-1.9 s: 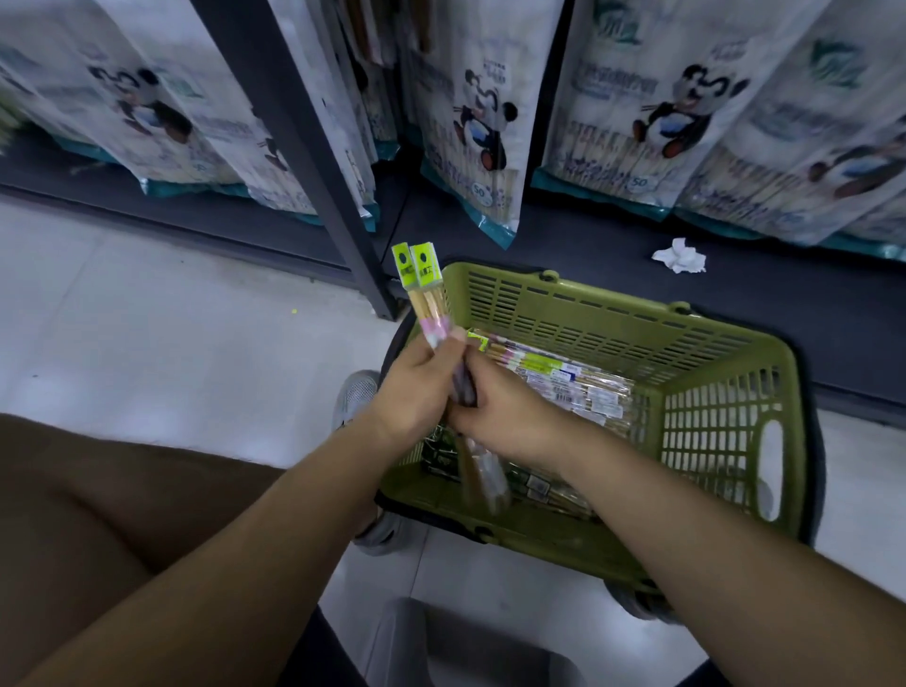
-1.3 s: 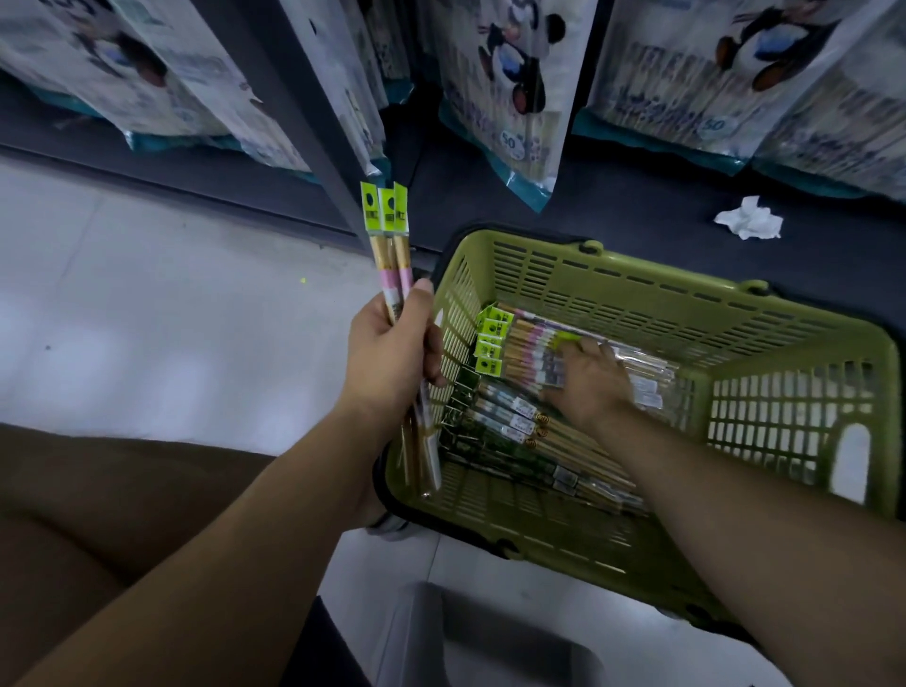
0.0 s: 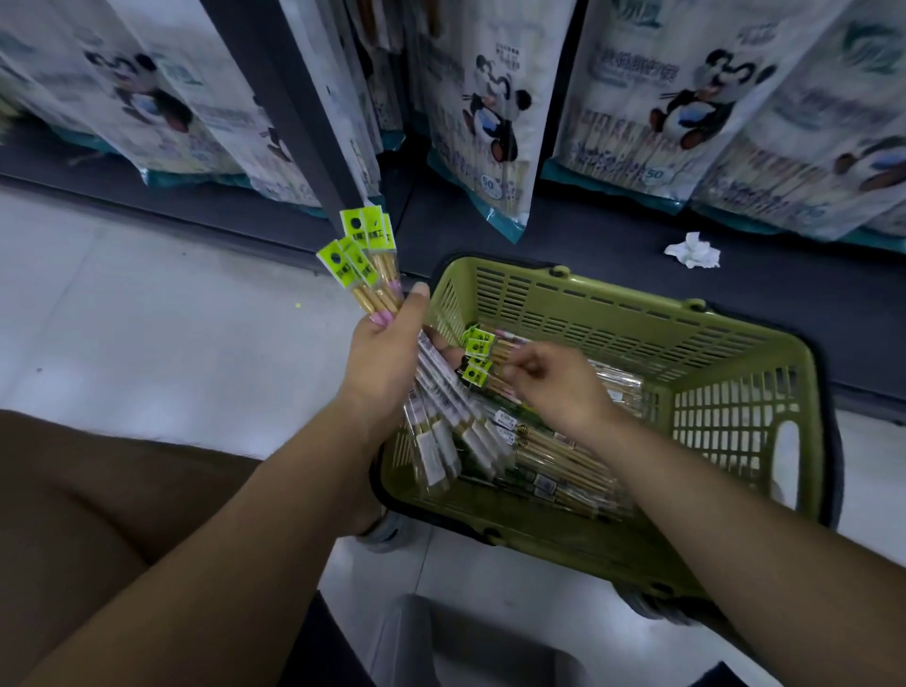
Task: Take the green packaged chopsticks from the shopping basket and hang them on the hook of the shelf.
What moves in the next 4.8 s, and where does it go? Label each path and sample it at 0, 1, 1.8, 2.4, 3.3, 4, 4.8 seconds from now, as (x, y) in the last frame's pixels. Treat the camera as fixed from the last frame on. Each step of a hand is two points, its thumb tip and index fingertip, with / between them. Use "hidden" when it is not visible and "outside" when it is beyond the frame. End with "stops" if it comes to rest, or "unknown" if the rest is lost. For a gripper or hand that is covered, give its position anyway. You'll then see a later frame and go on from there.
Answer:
bunch of lime-tagged chopstick packs: (418, 354) (438, 368) hidden hidden hidden hidden hidden
left hand: (424, 286)/(428, 319) (477, 314)/(457, 329) unknown
right hand: (504, 371)/(502, 372) (503, 357)/(510, 335) unknown

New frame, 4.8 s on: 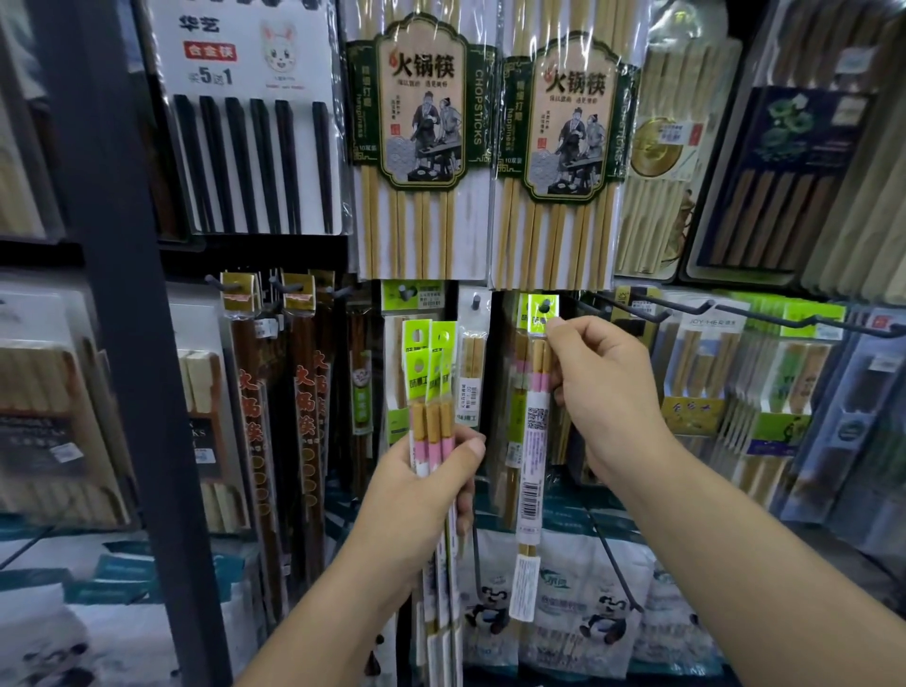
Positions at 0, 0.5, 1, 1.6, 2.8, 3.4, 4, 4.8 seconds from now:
lime-tagged chopstick pack: (534, 453) (521, 413) (514, 428) hidden hidden hidden hidden hidden
lime-tagged chopstick pack: hidden (452, 520) (468, 507) (527, 449) (513, 425) hidden hidden hidden
lime-tagged chopstick pack: hidden hidden hidden hidden (464, 525) (526, 452) (517, 417) hidden
lime-tagged chopstick pack: hidden hidden hidden hidden hidden hidden (461, 503) (518, 454)
left hand: (477, 443)/(480, 448) (488, 438)/(469, 447) (479, 414)/(497, 446) (493, 435)/(464, 468) (474, 426)/(490, 456) (456, 423)/(475, 449) (470, 431)/(482, 450) (454, 428)/(466, 450)
right hand: (554, 319)/(537, 347) (546, 326)/(541, 351) (495, 371)/(486, 394) (546, 315)/(531, 326) (501, 364)/(490, 391) (551, 318)/(535, 344) (541, 325)/(531, 353) (556, 318)/(538, 341)

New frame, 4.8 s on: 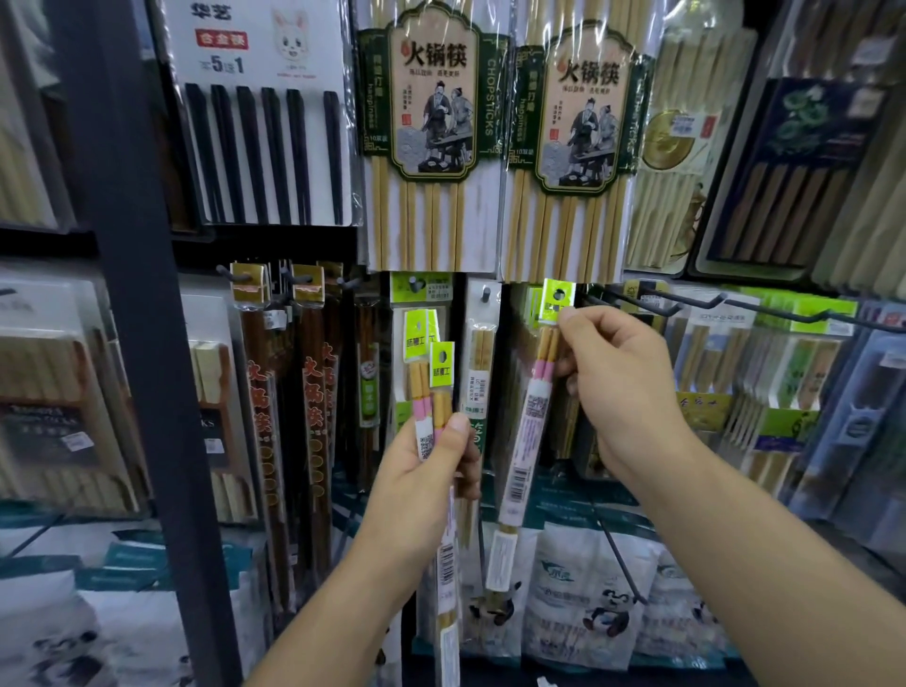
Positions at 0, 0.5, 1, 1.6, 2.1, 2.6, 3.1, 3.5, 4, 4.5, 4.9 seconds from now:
bunch of lime-tagged chopstick packs: (437, 475) (439, 474) (446, 478) (453, 462) hidden hidden hidden hidden hidden hidden hidden
lime-tagged chopstick pack: (527, 446) (539, 450) (526, 414) (523, 420) hidden hidden hidden hidden hidden hidden hidden
lime-tagged chopstick pack: hidden hidden hidden (469, 512) (531, 449) (529, 436) (526, 417) hidden hidden hidden hidden
lime-tagged chopstick pack with lime label: hidden hidden hidden hidden (469, 484) (468, 485) (477, 481) (527, 444) (532, 433) (536, 422) hidden
lime-tagged chopstick pack: hidden hidden hidden hidden (448, 484) (447, 485) (452, 485) (448, 483) (449, 490) (491, 499) (520, 439)
left hand: (464, 420)/(474, 442) (470, 417)/(458, 454) (460, 414)/(469, 428) (482, 420)/(498, 423) (468, 421)/(499, 439) (471, 422)/(495, 423) (480, 429)/(501, 413) (470, 427)/(496, 413) (469, 423)/(502, 418) (509, 427)/(534, 417) (534, 407)/(544, 405)
right hand: (566, 311)/(548, 334) (563, 314)/(549, 345) (553, 311)/(543, 344) (496, 364)/(488, 393) (565, 307)/(542, 335) (553, 312)/(537, 344) (513, 356)/(501, 380) (558, 322)/(540, 336) (555, 328)/(540, 350) (532, 346)/(519, 369) (561, 304)/(545, 332)

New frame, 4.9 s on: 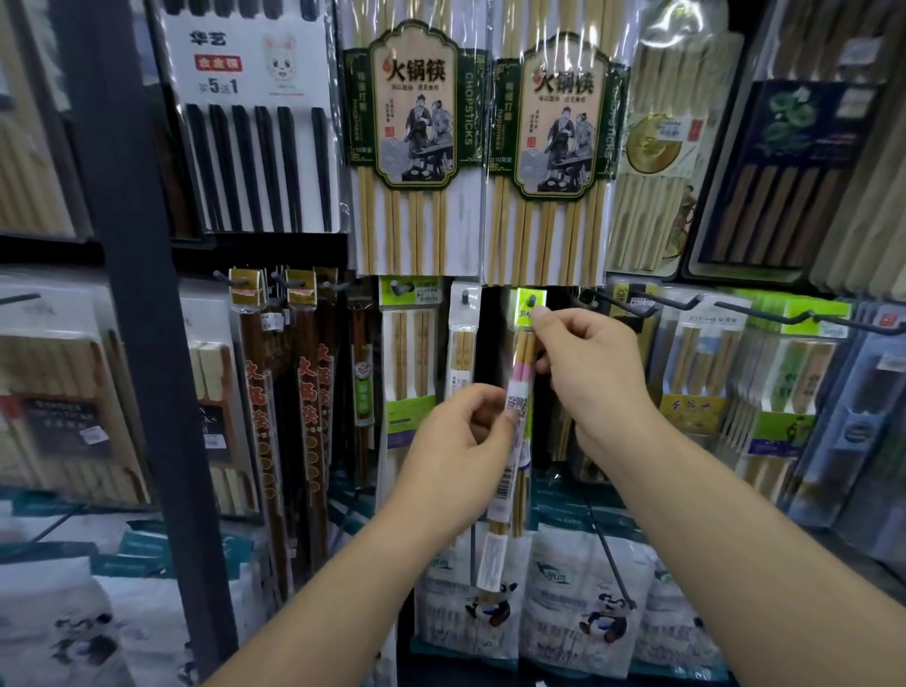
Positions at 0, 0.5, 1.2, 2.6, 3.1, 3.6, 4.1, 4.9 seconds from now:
lime-tagged chopstick pack: (511, 439) (514, 427) (521, 422) hidden hidden hidden hidden hidden
left hand: (511, 406)/(522, 404) (513, 420)/(508, 417) outside outside outside outside outside outside
right hand: (539, 306)/(521, 333) (534, 322)/(523, 350) outside outside outside outside outside outside

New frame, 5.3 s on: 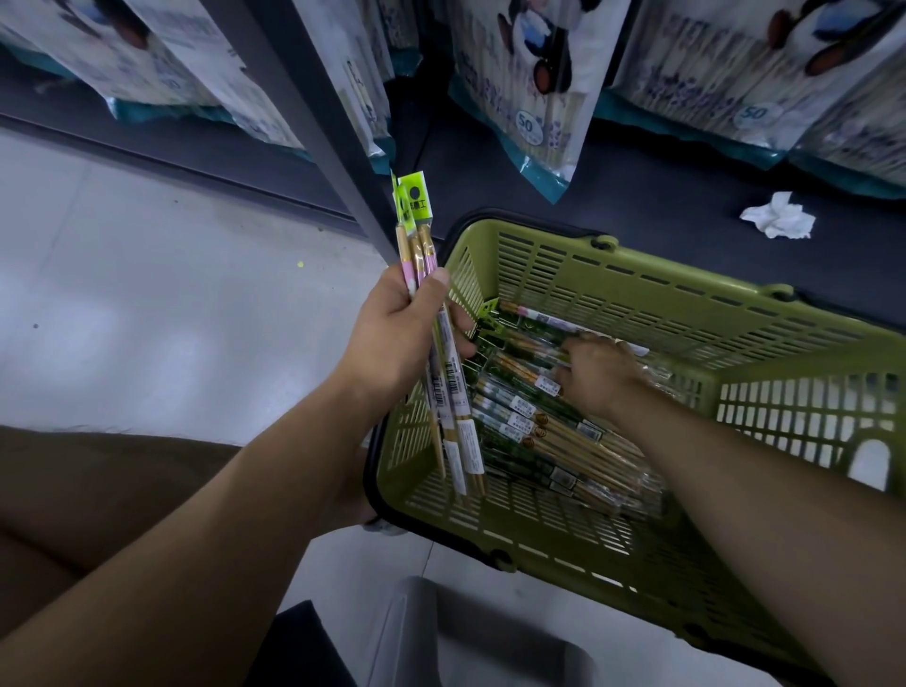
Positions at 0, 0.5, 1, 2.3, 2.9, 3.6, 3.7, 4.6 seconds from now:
bunch of lime-tagged chopstick packs: (439, 340) (455, 365) (483, 362) (428, 345) (435, 351) (682, 187) hidden hidden
dark green chopstick pack: hidden (562, 353) (472, 397) (436, 366) (441, 365) (724, 392) hidden hidden
chopstick pack with dark green tag: hidden hidden hidden (575, 350) (593, 337) outside hidden hidden
left hand: (436, 266)/(444, 277) (461, 300)/(462, 317) (477, 288)/(484, 302) (441, 265)/(440, 279) (444, 262)/(440, 276) unknown
right hand: (551, 365)/(565, 350) (558, 356)/(571, 370) (472, 360)/(472, 373) (560, 347)/(573, 333) (589, 338)/(594, 341) (861, 210)/outside unknown

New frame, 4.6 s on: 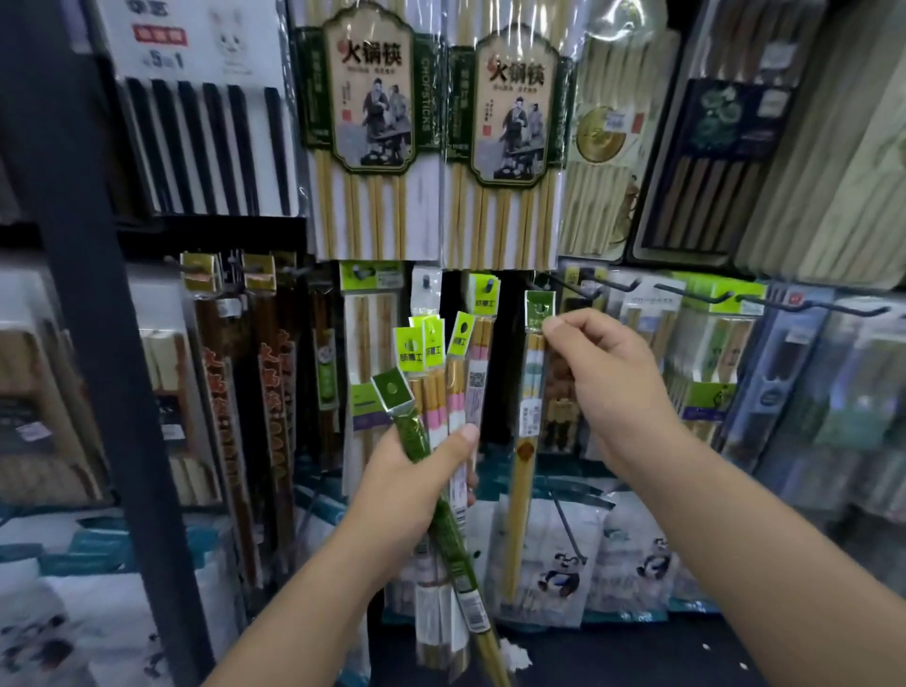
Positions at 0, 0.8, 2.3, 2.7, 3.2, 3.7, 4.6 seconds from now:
bunch of lime-tagged chopstick packs: (439, 489) (430, 477) (422, 490) (423, 488) (426, 488) (433, 485) (418, 489)
dark green chopstick pack: (446, 531) (434, 511) (536, 427) (534, 423) (521, 401) (509, 382) (509, 382)
chopstick pack with dark green tag: (527, 439) (526, 408) (515, 394) (515, 394) hidden hidden hidden
lime-tagged chopstick pack: hidden hidden hidden hidden hidden (446, 498) (504, 440)
left hand: (470, 422)/(473, 420) (461, 424)/(460, 448) (435, 416)/(442, 425) (437, 415)/(444, 427) (447, 418)/(453, 431) (461, 423)/(474, 430) (430, 421)/(437, 429)
right hand: (543, 319)/(538, 342) (545, 304)/(537, 330) (543, 377)/(534, 391) (541, 364)/(530, 375) (532, 359)/(526, 381) (475, 383)/(465, 381) (493, 305)/(486, 325)

